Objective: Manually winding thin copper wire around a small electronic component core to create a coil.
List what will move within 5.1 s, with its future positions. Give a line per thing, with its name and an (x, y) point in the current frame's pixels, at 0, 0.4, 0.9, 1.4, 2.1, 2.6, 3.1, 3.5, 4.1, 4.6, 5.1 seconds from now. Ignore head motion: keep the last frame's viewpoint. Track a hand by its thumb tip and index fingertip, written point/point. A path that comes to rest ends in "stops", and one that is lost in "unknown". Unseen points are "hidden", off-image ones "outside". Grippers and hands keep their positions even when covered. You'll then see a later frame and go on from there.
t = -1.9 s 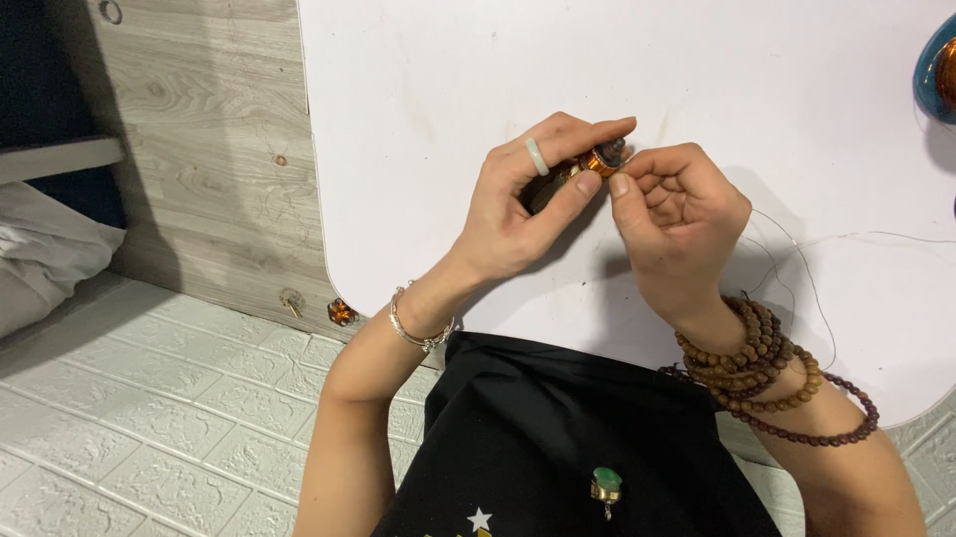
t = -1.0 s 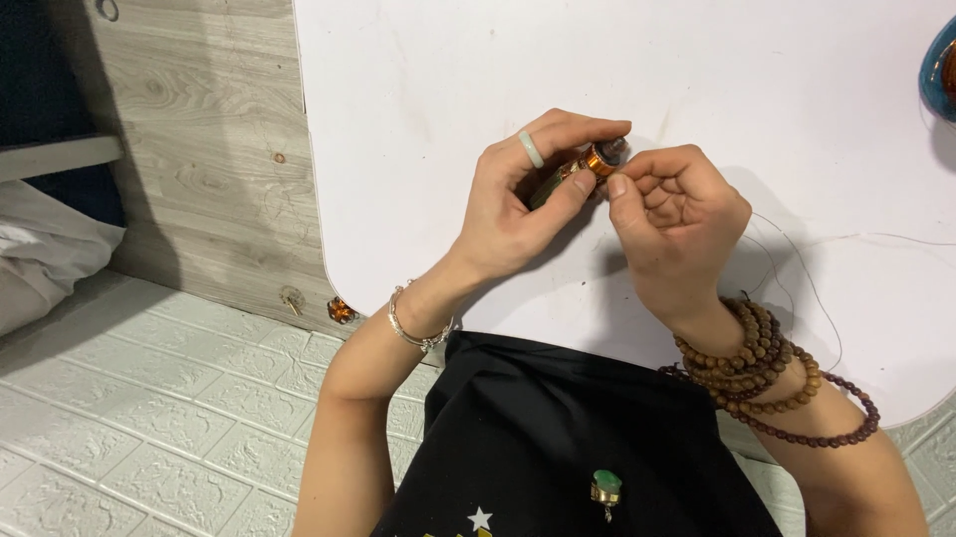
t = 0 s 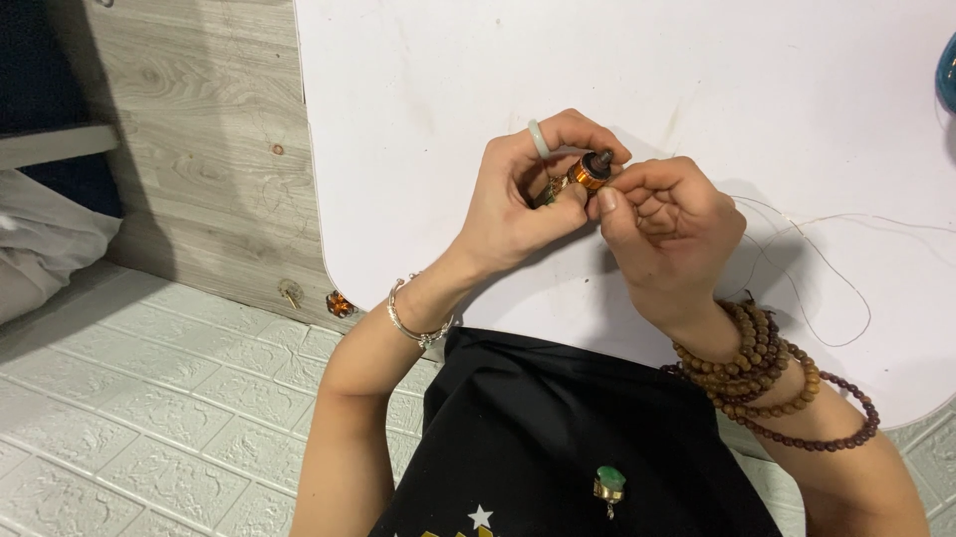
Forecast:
small motor rotor with copper coil: (574, 182) (578, 177) (590, 171) (573, 178) (578, 173) (578, 174) (573, 180) (570, 182) (576, 175) (588, 178) (572, 178)
thin copper wire strand: (805, 236) (808, 242) (808, 244) (807, 230) (813, 230) (809, 234) (814, 222) (809, 219) (818, 218) (820, 213) (814, 173)
left hand: (600, 202)/(618, 162) (586, 189)/(623, 150) (590, 170)/(633, 129) (585, 194)/(620, 156) (584, 182)/(625, 139) (586, 190)/(629, 140) (585, 199)/(621, 160) (596, 206)/(618, 166) (597, 190)/(626, 142) (580, 176)/(625, 139) (585, 194)/(617, 156)
right hand: (603, 196)/(619, 189) (612, 190)/(625, 181) (615, 183)/(629, 172) (604, 190)/(619, 185) (617, 186)/(628, 185) (613, 188)/(625, 184) (607, 197)/(619, 190) (602, 197)/(618, 189) (609, 192)/(621, 184) (613, 187)/(626, 180) (606, 194)/(616, 185)

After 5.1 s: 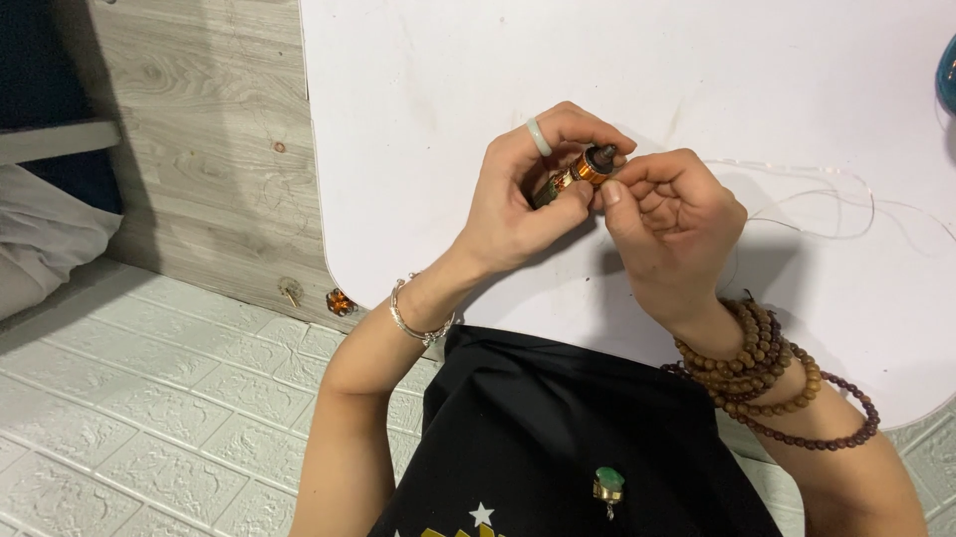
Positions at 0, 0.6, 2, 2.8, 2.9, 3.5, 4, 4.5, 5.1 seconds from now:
small motor rotor with copper coil: (575, 176) (574, 178) (598, 177) (601, 169) (588, 169) (592, 168) (595, 171) (579, 172) (579, 171)
thin copper wire strand: (822, 170) (829, 170) (838, 177) (835, 144) (835, 133) (831, 126) (831, 119) (826, 126) (819, 114)
left hand: (588, 192)/(621, 153) (583, 200)/(624, 154) (594, 164)/(630, 132) (597, 173)/(632, 132) (592, 184)/(627, 135) (593, 180)/(630, 126) (590, 170)/(632, 130) (601, 190)/(627, 142) (581, 187)/(620, 147)
right hand: (610, 191)/(619, 183) (607, 192)/(616, 184) (623, 182)/(634, 174) (626, 183)/(638, 172) (624, 186)/(635, 174) (623, 184)/(633, 176) (621, 181)/(631, 176) (619, 181)/(633, 174) (611, 187)/(623, 179)

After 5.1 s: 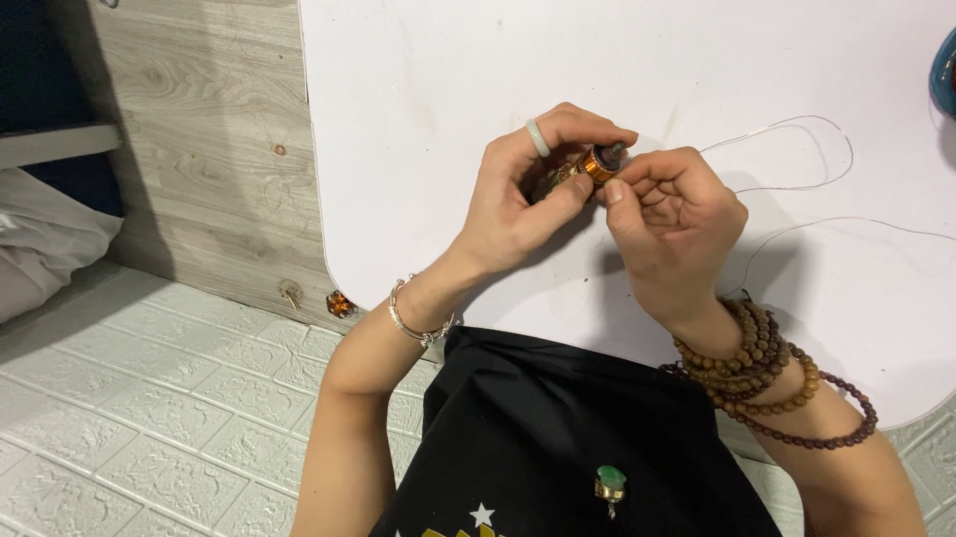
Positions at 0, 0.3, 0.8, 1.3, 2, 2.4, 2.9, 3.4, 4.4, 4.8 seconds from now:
small motor rotor with copper coil: (580, 172) (577, 175) (576, 176) (575, 179) (588, 176) (592, 178) (578, 183) (545, 190) (555, 190) (559, 192)
thin copper wire strand: (819, 116) (800, 94) (708, 20) (707, 18) (713, 28) (707, 27) (712, 28) (677, 17) (665, 36) (647, 42)
left hand: (581, 188)/(621, 148) (583, 193)/(619, 156) (582, 191)/(619, 150) (582, 196)/(618, 159) (587, 188)/(624, 152) (587, 176)/(628, 145) (582, 200)/(624, 165) (558, 197)/(585, 163) (556, 192)/(586, 143) (563, 182)/(593, 140)
right hand: (611, 188)/(624, 180) (610, 195)/(623, 185) (612, 195)/(624, 190) (608, 197)/(624, 188) (613, 194)/(626, 187) (614, 194)/(627, 184) (607, 202)/(622, 190) (575, 200)/(584, 192) (583, 193)/(589, 196) (582, 192)/(585, 191)

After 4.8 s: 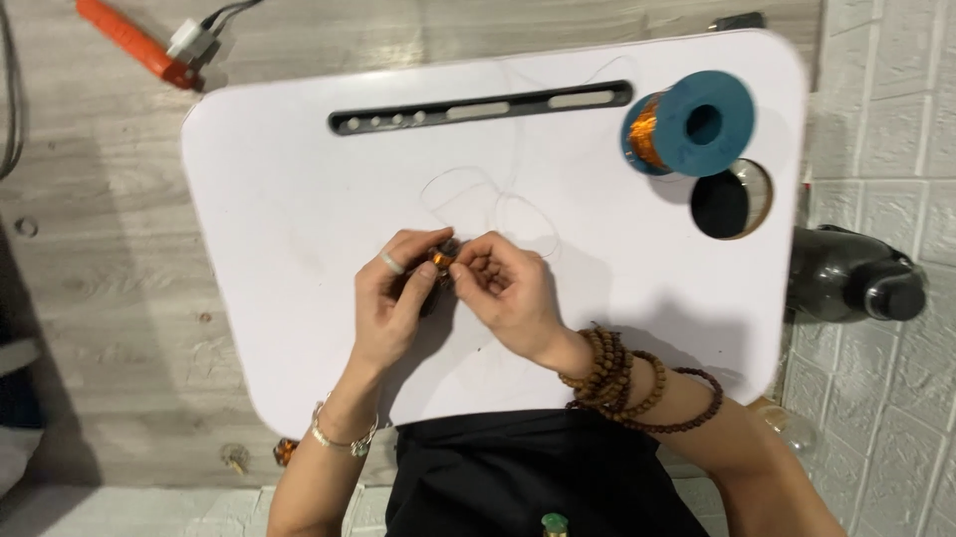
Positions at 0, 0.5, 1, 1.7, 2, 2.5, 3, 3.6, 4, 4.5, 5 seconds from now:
thin copper wire strand: (469, 169) (474, 170) (474, 174) (477, 186) (478, 189) (482, 194) (487, 207) (510, 220) (514, 222) (520, 224) (526, 224)
left hand: (437, 264)/(451, 233) (447, 271)/(453, 237) (441, 271)/(456, 238) (447, 273)/(456, 241) (441, 267)/(462, 242) (457, 276)/(461, 242) (452, 275)/(461, 240) (452, 265)/(462, 231) (463, 279)/(462, 242) (446, 264)/(461, 235) (461, 278)/(461, 242)
right hand: (454, 268)/(457, 268) (464, 263)/(467, 267) (466, 263)/(468, 266) (476, 265)/(480, 267) (476, 260)/(481, 262) (481, 266)/(487, 261) stops

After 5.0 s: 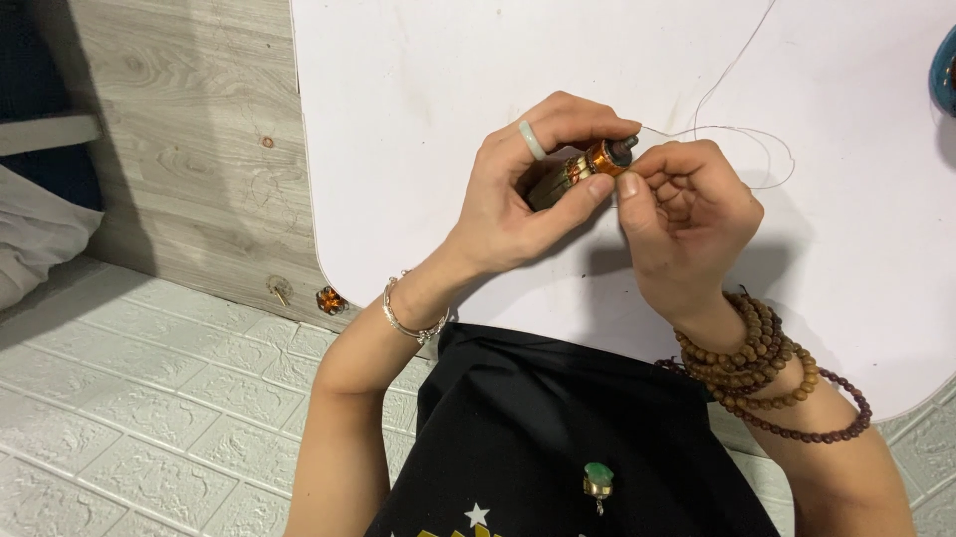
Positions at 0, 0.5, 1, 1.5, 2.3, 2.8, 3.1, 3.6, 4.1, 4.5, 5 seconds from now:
small motor rotor with copper coil: (584, 169) (596, 167) (596, 165) (586, 166) (589, 159) (594, 158) (602, 163) (604, 165) (585, 170) (574, 178) (576, 180)
thin copper wire strand: (717, 127) (735, 121) (735, 114) (733, 114) (766, 83) (617, 62) (683, 74) (671, 74) (665, 68) (663, 67) (618, 47)
left hand: (607, 188)/(629, 135) (603, 177)/(630, 137) (604, 175)/(630, 130) (618, 191)/(619, 121) (623, 178)/(631, 116) (614, 177)/(625, 117) (604, 167)/(621, 118) (604, 167)/(622, 120) (593, 187)/(621, 132) (579, 199)/(609, 147) (586, 198)/(615, 153)
right hand: (625, 179)/(640, 171) (623, 178)/(639, 168) (621, 179)/(639, 168) (623, 172)/(638, 160) (634, 159)/(646, 154) (632, 166)/(645, 159) (630, 167)/(646, 161) (635, 169)/(649, 163) (628, 177)/(642, 168) (611, 189)/(626, 178) (617, 189)/(630, 179)

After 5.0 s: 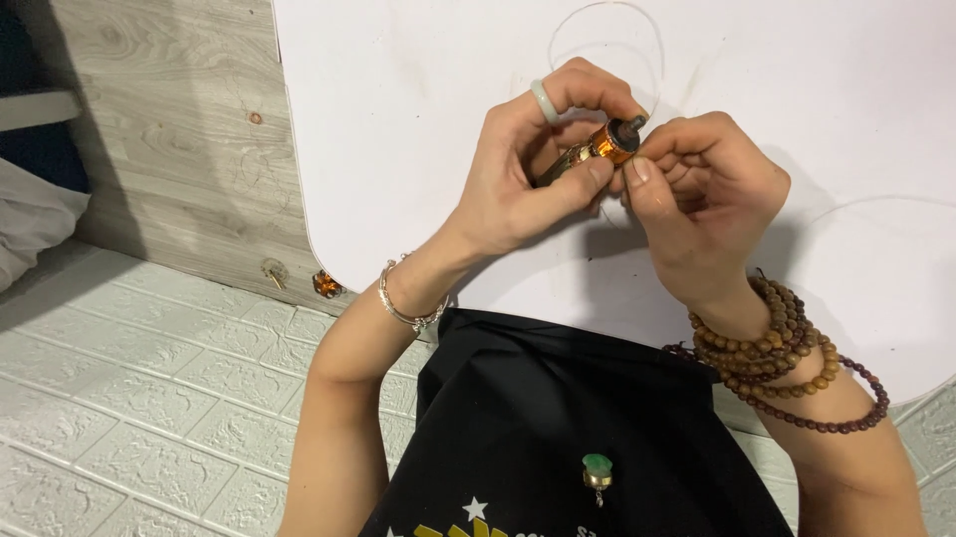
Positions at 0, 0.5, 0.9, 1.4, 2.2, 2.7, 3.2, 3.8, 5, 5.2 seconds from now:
thin copper wire strand: (635, 7) (691, 11) (610, 12) (604, 19) (588, 21) (588, 23) (592, 31) (579, 36) (577, 64) (574, 63)
left hand: (598, 174)/(632, 123) (609, 145)/(652, 101) (589, 166)/(630, 121) (604, 158)/(641, 99) (593, 167)/(630, 121) (610, 172)/(643, 111) (599, 150)/(642, 104) (592, 181)/(625, 133) (594, 177)/(637, 123) (591, 182)/(633, 129)

